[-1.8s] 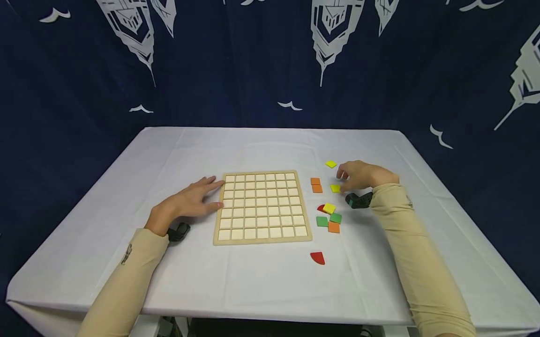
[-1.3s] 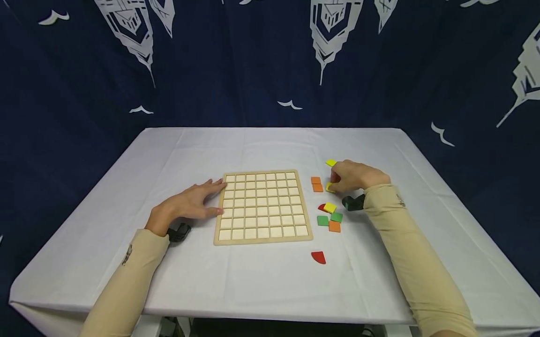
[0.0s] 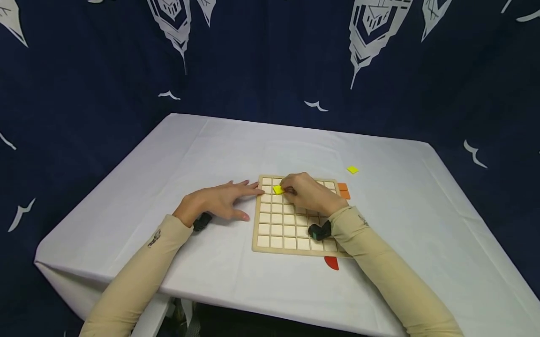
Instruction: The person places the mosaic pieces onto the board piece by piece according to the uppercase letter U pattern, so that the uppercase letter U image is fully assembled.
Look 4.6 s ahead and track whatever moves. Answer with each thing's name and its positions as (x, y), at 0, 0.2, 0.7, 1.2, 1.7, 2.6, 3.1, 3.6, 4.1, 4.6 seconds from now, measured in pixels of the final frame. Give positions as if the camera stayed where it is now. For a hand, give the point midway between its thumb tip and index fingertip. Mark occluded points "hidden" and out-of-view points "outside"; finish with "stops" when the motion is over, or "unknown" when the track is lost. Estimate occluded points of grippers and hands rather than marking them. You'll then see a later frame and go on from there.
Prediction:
yellow square tile: (353, 169) (353, 169) (353, 169) (353, 169) (356, 173) (351, 178) (285, 199) stops
right hand: (287, 193) (287, 194) (285, 199) (319, 173) (360, 176) (357, 181) (292, 199) (287, 201) (319, 197) (364, 214)

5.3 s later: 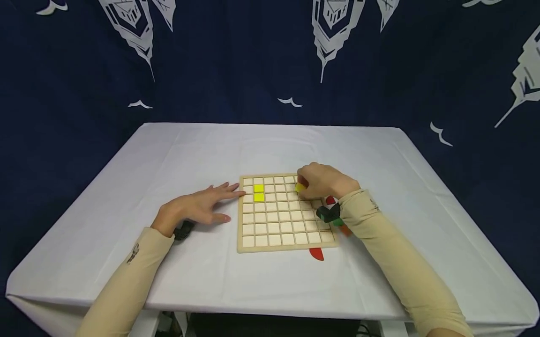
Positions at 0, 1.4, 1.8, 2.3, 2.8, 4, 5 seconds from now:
yellow square tile: (300, 187) (259, 206) stops
red quarter-circle tile: (330, 200) (330, 200) (330, 200) (330, 200) hidden (261, 213) (262, 217)
right hand: (309, 193) (271, 211) (330, 193) (337, 195) (333, 196) (268, 216) (292, 187)

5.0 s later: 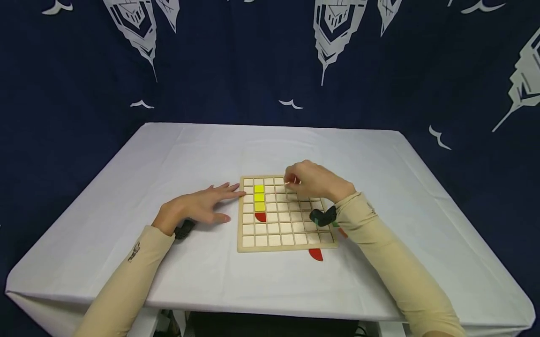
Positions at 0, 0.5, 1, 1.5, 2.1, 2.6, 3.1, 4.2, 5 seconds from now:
green square tile: (344, 214) (344, 214) (344, 214) (309, 214) (274, 214) stops
right hand: (293, 188) (342, 199) (350, 206) (338, 198) (278, 217) (277, 221) (292, 211) (344, 211) (347, 211)

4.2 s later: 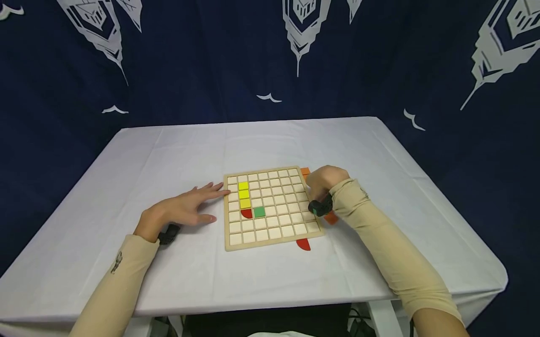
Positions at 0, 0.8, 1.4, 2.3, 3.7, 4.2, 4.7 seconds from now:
red quarter-circle tile: (304, 244) (304, 244) (304, 244) (304, 244) hidden (288, 249) (283, 213)
green square tile: (320, 211) (320, 211) (304, 204) (282, 195) (267, 211) stops
right hand: (324, 201) (327, 201) (327, 204) (291, 199) (298, 239) (294, 251) (289, 218)

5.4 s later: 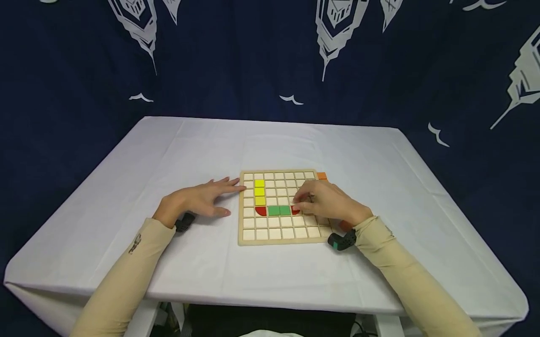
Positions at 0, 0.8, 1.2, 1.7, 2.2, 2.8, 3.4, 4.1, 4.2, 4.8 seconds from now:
orange square tile: (326, 186) (329, 189) (306, 196) (296, 200) stops
orange square tile: (346, 227) (346, 227) (346, 227) (346, 227) (346, 227) (346, 227) (346, 223) (324, 199) (317, 199) (297, 192)
right hand: (302, 205) (332, 187) (312, 196) (303, 199) (306, 201) (326, 203) (352, 222) (332, 202) (326, 202) (303, 193)

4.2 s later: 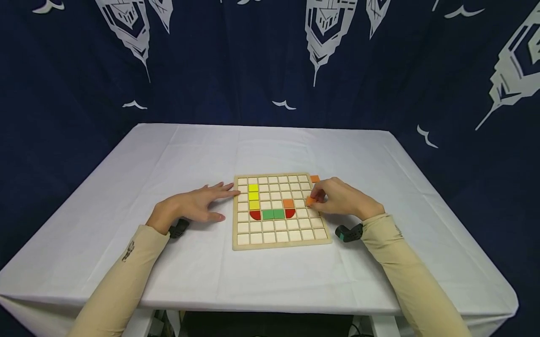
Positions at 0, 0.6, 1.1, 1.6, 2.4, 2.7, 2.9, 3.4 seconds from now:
orange square tile: (310, 201) (290, 195) stops
orange square tile: (315, 179) (315, 179) (315, 179) (315, 179) (308, 178) (295, 183) (290, 186) (286, 187)
right hand: (319, 204) (296, 196) (291, 194) (327, 175) (312, 178) (299, 183) (294, 186) (289, 186)

